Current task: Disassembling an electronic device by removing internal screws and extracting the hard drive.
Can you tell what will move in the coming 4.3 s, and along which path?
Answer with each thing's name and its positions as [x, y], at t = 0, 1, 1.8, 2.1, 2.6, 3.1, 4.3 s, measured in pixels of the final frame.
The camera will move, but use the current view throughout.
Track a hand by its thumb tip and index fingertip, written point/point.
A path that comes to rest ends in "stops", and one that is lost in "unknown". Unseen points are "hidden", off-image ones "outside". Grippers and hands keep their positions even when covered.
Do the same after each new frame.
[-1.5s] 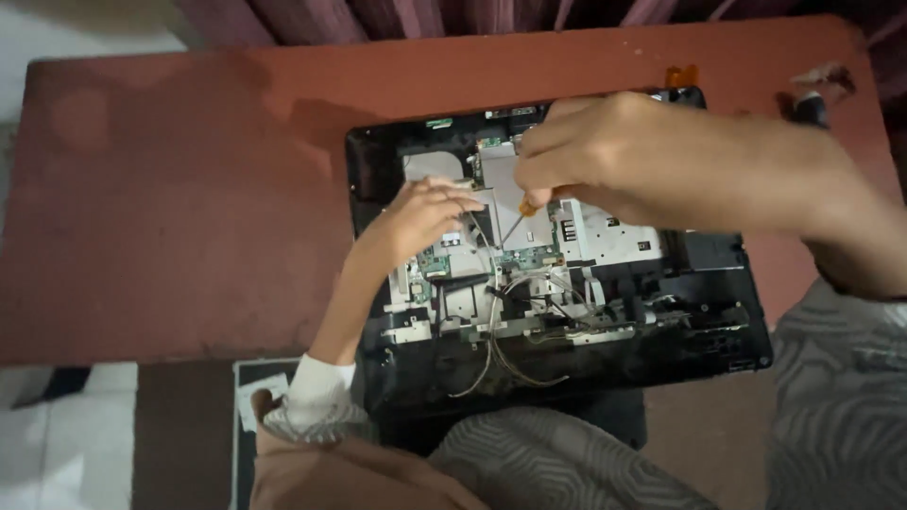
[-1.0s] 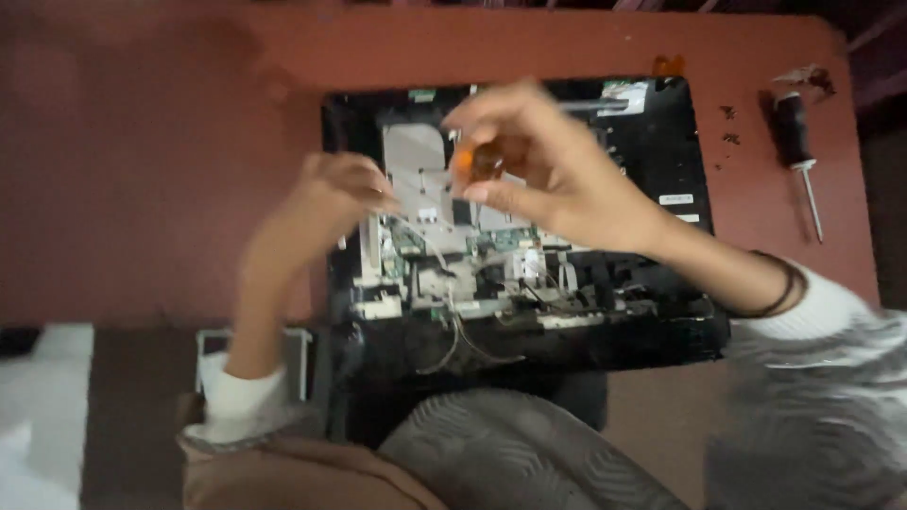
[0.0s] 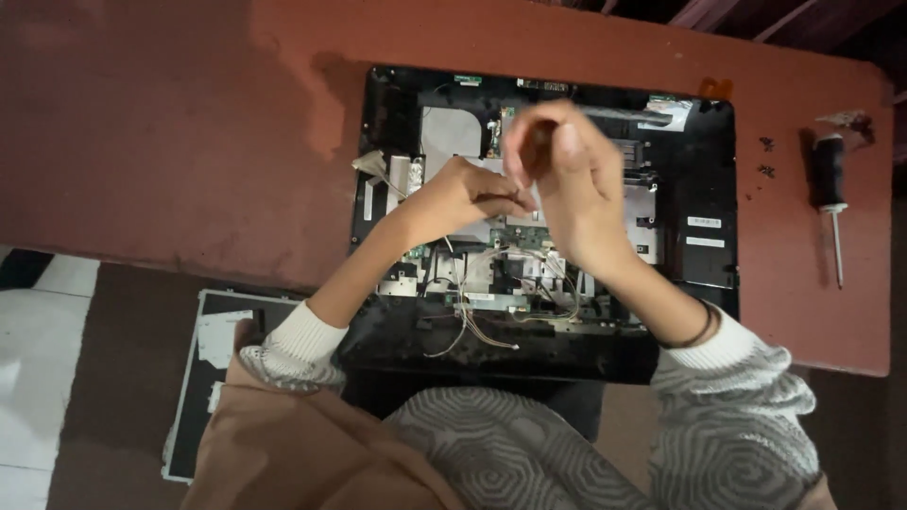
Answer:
orange-handled screwdriver: [543, 153] [538, 131] [524, 150] [525, 153] [524, 151] [522, 177] [481, 160]
left hand: [522, 215]/[533, 210] [444, 140]/[454, 130] [352, 106]/[353, 90] [353, 109]/[354, 91] [351, 112]/[360, 96] [345, 110]/[353, 90] [482, 200]/[497, 197]
right hand: [564, 131]/[520, 153] [592, 72]/[552, 78] [571, 91]/[514, 151] [564, 90]/[513, 153] [581, 102]/[533, 150] [559, 155]/[526, 175] [462, 139]/[492, 126]

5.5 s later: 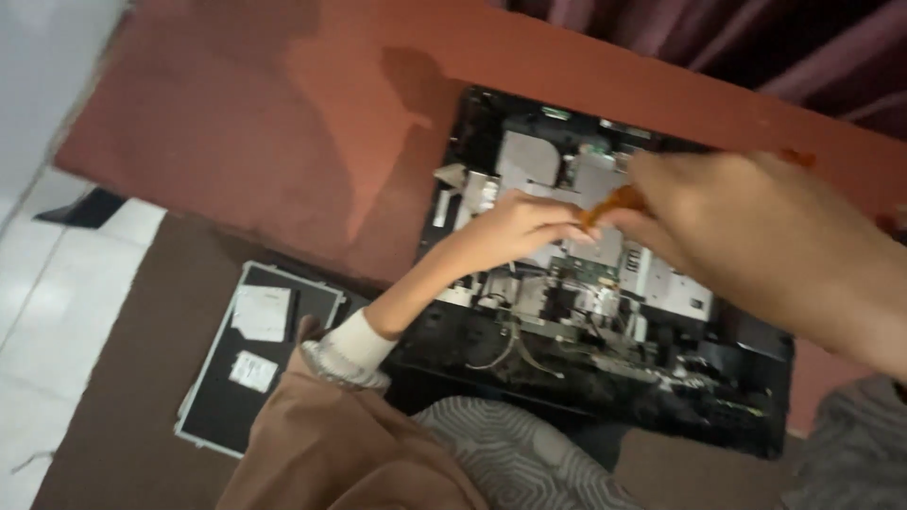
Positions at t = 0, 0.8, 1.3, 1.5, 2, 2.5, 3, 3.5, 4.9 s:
orange-handled screwdriver: [595, 215] [607, 196] [589, 201] [599, 203] [605, 209] [603, 205] [634, 225] [671, 134] [634, 167]
left hand: [578, 235]/[591, 230] [573, 238]/[584, 233] [570, 237]/[575, 236] [573, 235]/[554, 238] [576, 244]/[578, 238] [578, 242]/[575, 241] [552, 139]/[546, 144] [550, 159]/[537, 145] [546, 148]/[536, 145]
right hand: [616, 241]/[641, 212] [608, 225]/[667, 188] [654, 230]/[593, 225] [595, 245]/[645, 155] [600, 224]/[674, 196] [595, 218]/[634, 204] [636, 245]/[616, 236] [775, 145]/[728, 131] [711, 170]/[634, 185]

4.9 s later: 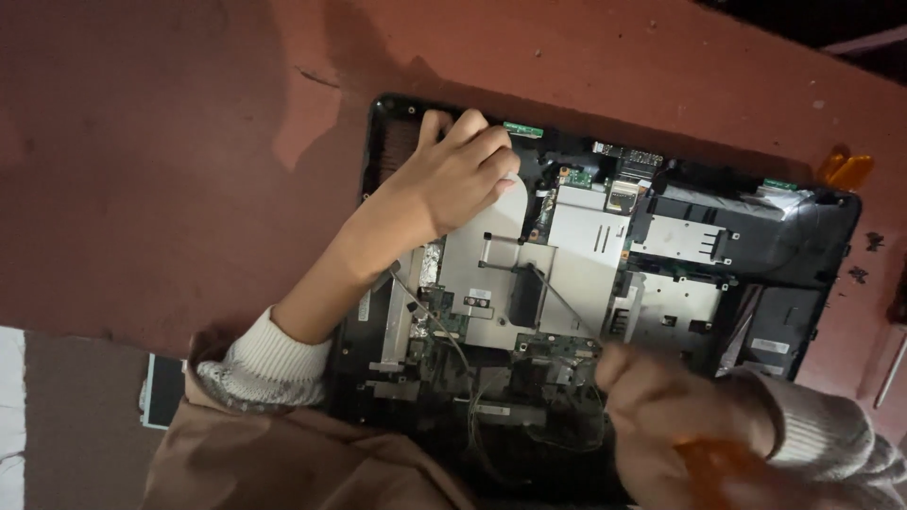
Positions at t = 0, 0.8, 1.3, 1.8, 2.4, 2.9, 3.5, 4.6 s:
orange-handled screwdriver: [638, 392] [716, 378] [641, 325] [625, 305] [614, 315] [622, 319] stops
left hand: [508, 176]/[493, 170] [560, 323]/[598, 290] [583, 304]/[603, 295] [584, 312]/[603, 296] [579, 305]/[591, 289] [582, 305]/[590, 293] [574, 299]/[588, 288] [574, 306]/[581, 292]
right hand: [773, 498]/[636, 431] [722, 400]/[634, 333] [666, 403]/[722, 400] [661, 376]/[766, 324] [686, 403]/[701, 389] [740, 418]/[694, 452] [640, 435]/[722, 370] [755, 471]/[649, 441]

